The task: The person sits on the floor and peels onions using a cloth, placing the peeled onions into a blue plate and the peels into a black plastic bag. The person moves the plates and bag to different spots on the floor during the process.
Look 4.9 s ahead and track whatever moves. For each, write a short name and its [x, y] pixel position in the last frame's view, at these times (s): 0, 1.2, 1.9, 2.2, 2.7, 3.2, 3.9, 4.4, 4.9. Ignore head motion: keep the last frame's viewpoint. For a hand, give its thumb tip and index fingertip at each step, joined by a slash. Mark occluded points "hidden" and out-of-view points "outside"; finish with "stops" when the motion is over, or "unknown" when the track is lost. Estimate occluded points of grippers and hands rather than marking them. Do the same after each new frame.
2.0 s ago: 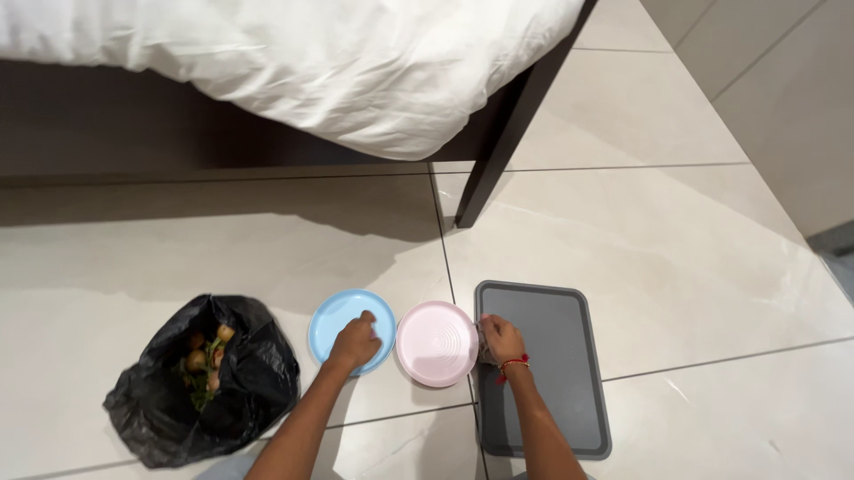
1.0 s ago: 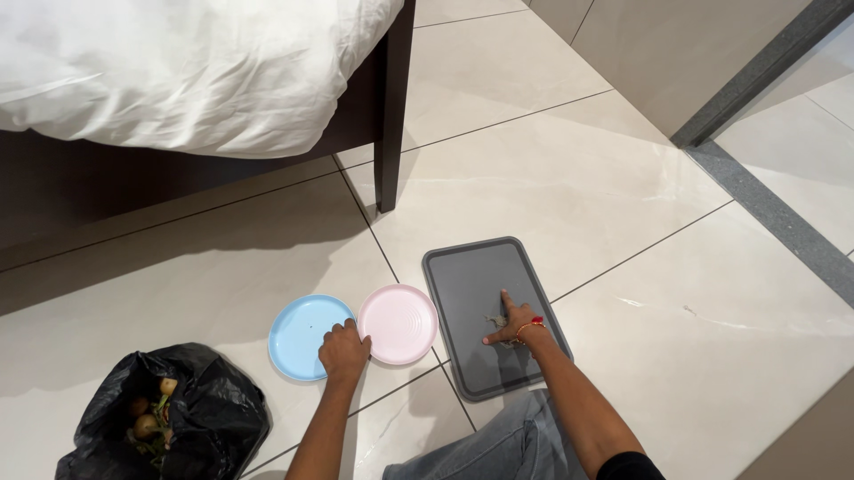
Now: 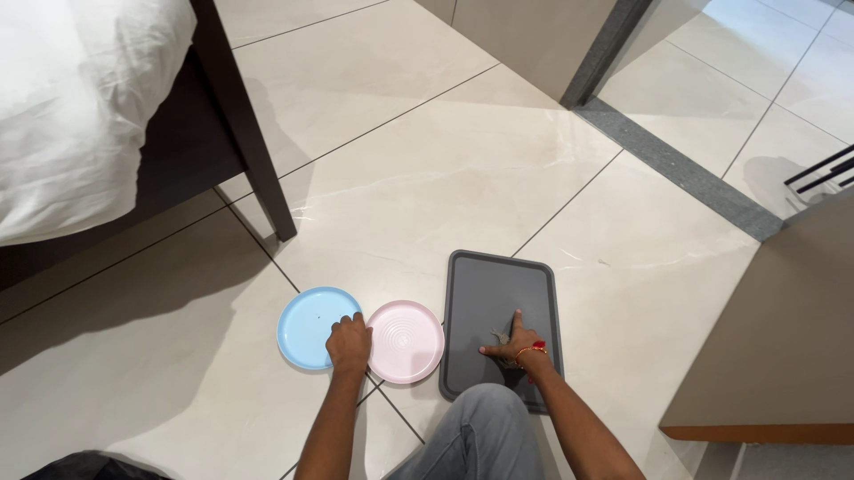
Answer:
blue plate: [319, 328] [345, 339] [340, 320] [340, 320] [340, 320] [340, 320] [345, 328] [320, 355] [318, 361]
pink plate: [404, 341] [424, 361] [420, 345] [420, 345] [420, 345] [420, 345] [426, 348] [409, 356] [403, 373]
gray tray: [502, 328] [530, 367] [519, 353] [519, 353] [519, 353] [519, 353] [528, 360] [511, 355] [503, 359]
small gray cloth: [503, 341] [532, 378] [478, 318] [453, 315] [450, 313] [441, 330] [472, 357] [455, 369] [450, 369]
left hand: [370, 332]/[358, 325] [388, 342]/[386, 336] [442, 324]/[435, 304] [448, 325]/[441, 303] [445, 319]/[438, 303] [425, 316]/[425, 325] [389, 341]/[372, 335] [371, 351]/[361, 352] [361, 378]/[351, 373]
right hand: [480, 352]/[522, 312] [508, 382]/[555, 347] [485, 327]/[489, 308] [456, 328]/[453, 306] [454, 326]/[449, 306] [450, 330]/[447, 315] [462, 360]/[481, 341] [446, 373]/[459, 346] [441, 377]/[453, 348]

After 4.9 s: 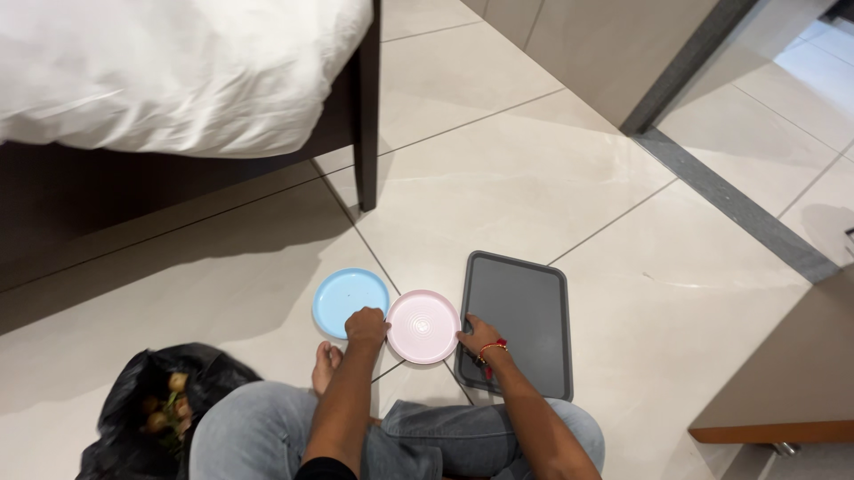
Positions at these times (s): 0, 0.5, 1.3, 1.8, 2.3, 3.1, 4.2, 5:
blue plate: [351, 304] [312, 273] stops
pink plate: [423, 327] [386, 303] stops
gray tray: [515, 325] [483, 304] stops
black plastic bag of vegetables: [160, 407] [192, 382] [209, 327] [187, 303] [216, 252] stops
small gray cloth: [466, 329] [458, 324] [443, 316] [447, 340] [429, 277] [417, 266] [407, 255] [400, 255]
small reddish onion: hidden hidden hidden hidden [406, 277] [408, 266] [399, 259] [396, 261]
left hand: [386, 324]/[377, 321] [222, 327]/[173, 310] [188, 263]/[188, 261] [260, 272]/[247, 245] [405, 268]/[412, 281] [414, 264]/[413, 261] [405, 265]/[399, 248] [402, 266]/[398, 249]
right hand: [457, 334]/[470, 313] [435, 303]/[455, 289] [434, 311]/[449, 297] [440, 338]/[453, 320] [435, 286]/[434, 268] [422, 272]/[421, 257] [416, 265]/[409, 250] [414, 269]/[406, 254]

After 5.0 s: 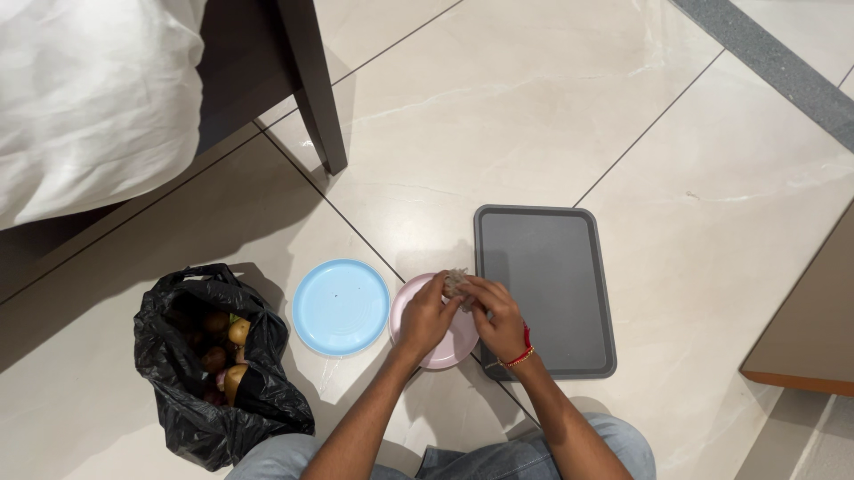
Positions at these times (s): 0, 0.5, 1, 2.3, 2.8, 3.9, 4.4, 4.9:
small gray cloth: [456, 284] [464, 289] [458, 298] [472, 312] [463, 309] [436, 257] stops
small reddish onion: [450, 289] [456, 296] hidden [460, 299] [454, 298] [426, 250] [435, 254] [432, 246]
left hand: [461, 296]/[449, 271] [466, 305]/[455, 283] [463, 307]/[453, 283] [462, 298]/[462, 295] [450, 293]/[453, 305] [424, 242]/[433, 242] [437, 246]/[433, 246] [437, 240]/[434, 243]
right hand: [477, 300]/[465, 283] [477, 303]/[467, 286] [477, 311]/[469, 290] [482, 303]/[473, 292] [473, 308]/[466, 293] [448, 265]/[444, 249] [449, 256]/[444, 241] [454, 251]/[446, 237]

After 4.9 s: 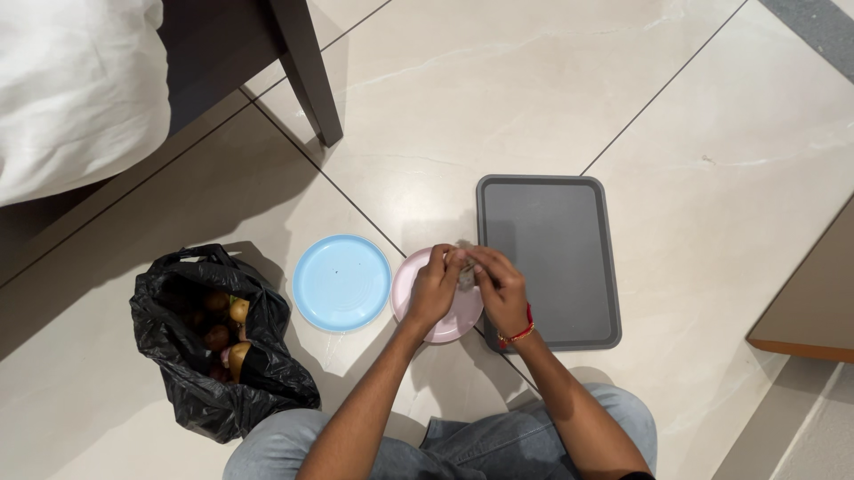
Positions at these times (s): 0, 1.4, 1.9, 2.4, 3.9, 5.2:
small gray cloth: [466, 269] [461, 279] [488, 289] [496, 290] [470, 275] [466, 282]
small reddish onion: [455, 259] [451, 267] [451, 277] [450, 275] [461, 273] [462, 279]
left hand: [461, 255]/[458, 254] [454, 263]/[458, 268] [449, 270]/[448, 279] [446, 264]/[451, 283] [458, 266]/[460, 270] [451, 266]/[466, 279]
right hand: [479, 267]/[471, 251] [476, 278]/[467, 258] [497, 271]/[498, 233] [501, 272]/[514, 232] [476, 279]/[469, 261] [477, 282]/[468, 261]

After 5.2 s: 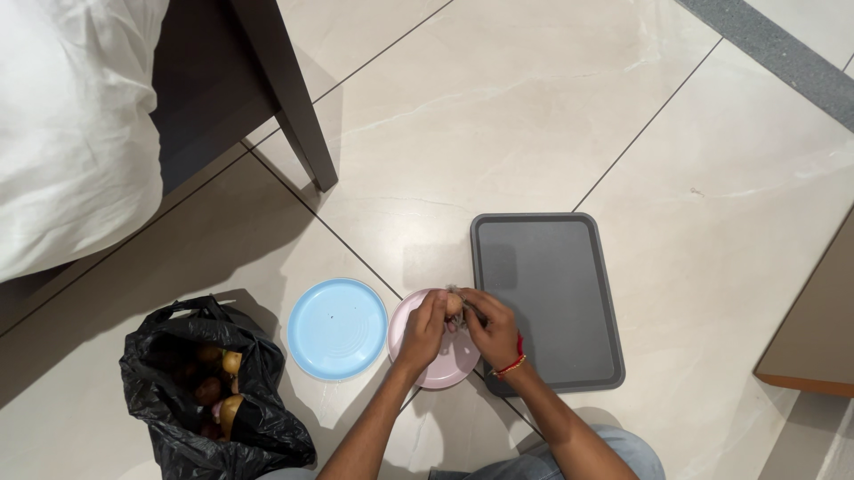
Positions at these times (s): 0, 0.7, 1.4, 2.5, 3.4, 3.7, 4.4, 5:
small gray cloth: [456, 308] [457, 305] [461, 307] [487, 304] [511, 309] [506, 328] [506, 333] [512, 354]
small reddish onion: [452, 305] [452, 299] [449, 301] [440, 292] [363, 289] stops
yellow-brown potato: [232, 361] [232, 361] [232, 361] [232, 361] [232, 361] [232, 361] [227, 375] [404, 333]
left hand: [441, 293]/[456, 305] [439, 289]/[452, 303] [448, 297]/[452, 294] [440, 302]/[435, 281] [264, 329]/[260, 318] [272, 367]/[253, 345] [263, 360]/[241, 353] [410, 317]/[416, 324]
right hand: [467, 307]/[457, 287] [466, 303]/[458, 288] [468, 305]/[461, 290] [502, 296]/[491, 286] [520, 310]/[510, 291] [516, 334]/[501, 309] [518, 344]/[512, 315] [518, 339]/[506, 318]

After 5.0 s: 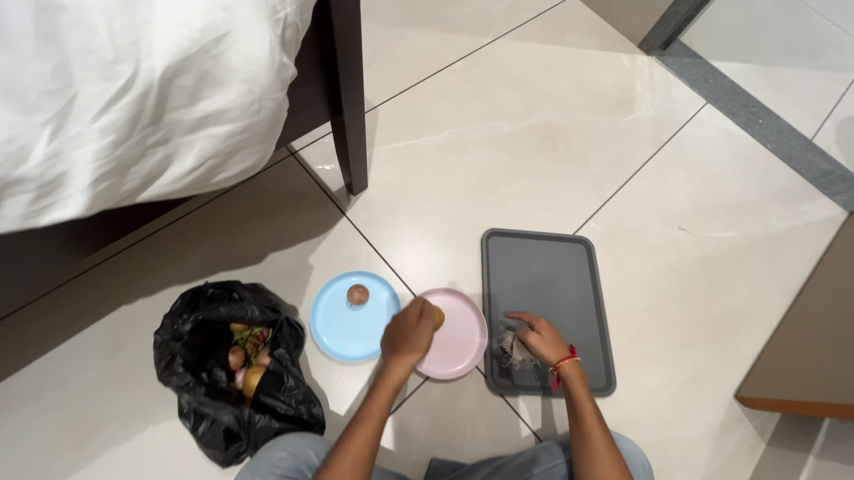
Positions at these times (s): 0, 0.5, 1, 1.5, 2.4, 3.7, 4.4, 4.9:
small gray cloth: [514, 347] [492, 305] [467, 287] [473, 264] [469, 239] [442, 232] [444, 241] [448, 248]
yellow-brown potato: [435, 317] [437, 269] [435, 252] [455, 241] [445, 209] [442, 224] [443, 236] [444, 245]
left hand: [426, 305]/[429, 313] [443, 288]/[438, 283] [438, 275]/[433, 270] [445, 261]/[450, 261] [437, 233]/[438, 232] [428, 235]/[440, 233] [432, 242]/[446, 252] [429, 243]/[444, 253]
right hand: [521, 333]/[509, 313] [497, 288]/[493, 254] [468, 274]/[444, 256] [486, 271]/[473, 251] [476, 236]/[474, 199] [456, 250]/[445, 229] [448, 262]/[442, 245] [455, 256]/[450, 241]

